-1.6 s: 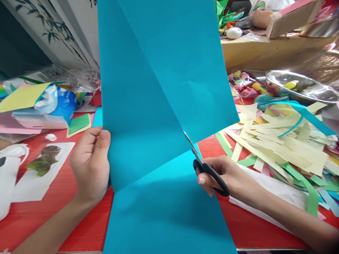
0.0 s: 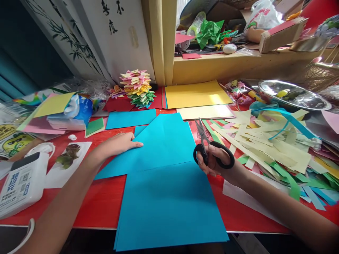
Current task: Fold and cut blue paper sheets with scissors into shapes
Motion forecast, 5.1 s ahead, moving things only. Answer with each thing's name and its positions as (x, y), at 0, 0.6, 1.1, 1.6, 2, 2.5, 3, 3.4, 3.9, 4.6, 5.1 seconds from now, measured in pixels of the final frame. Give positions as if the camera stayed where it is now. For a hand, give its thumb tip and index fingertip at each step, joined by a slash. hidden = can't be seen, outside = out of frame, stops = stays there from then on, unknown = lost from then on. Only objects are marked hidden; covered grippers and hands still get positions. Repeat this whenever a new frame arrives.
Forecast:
folded blue paper sheet: (156, 145) (169, 134) (172, 120) (172, 114) (173, 114) (175, 115) (177, 110) (177, 110) (175, 112) (177, 120) (179, 124)
black-handled scissors: (208, 147) (203, 151) (201, 153) (201, 154) (201, 154) (202, 153) stops
left hand: (144, 145)/(134, 144) (156, 129)/(154, 128) (151, 123)/(152, 121) (147, 121)/(148, 117) (148, 122)/(149, 119) (153, 126)/(153, 123) (153, 127)/(155, 126) (153, 127)/(153, 125) (153, 127)/(155, 123) (156, 130)/(159, 126) (158, 133)/(161, 130)
right hand: (205, 145)/(204, 166) (195, 156)/(200, 167) (191, 158)/(204, 171) (191, 158)/(205, 172) (190, 158)/(202, 170) (190, 154)/(195, 168) (190, 154)/(196, 167) (190, 155)/(200, 168) (189, 156)/(202, 170) (190, 154)/(203, 170) (191, 154)/(202, 168)

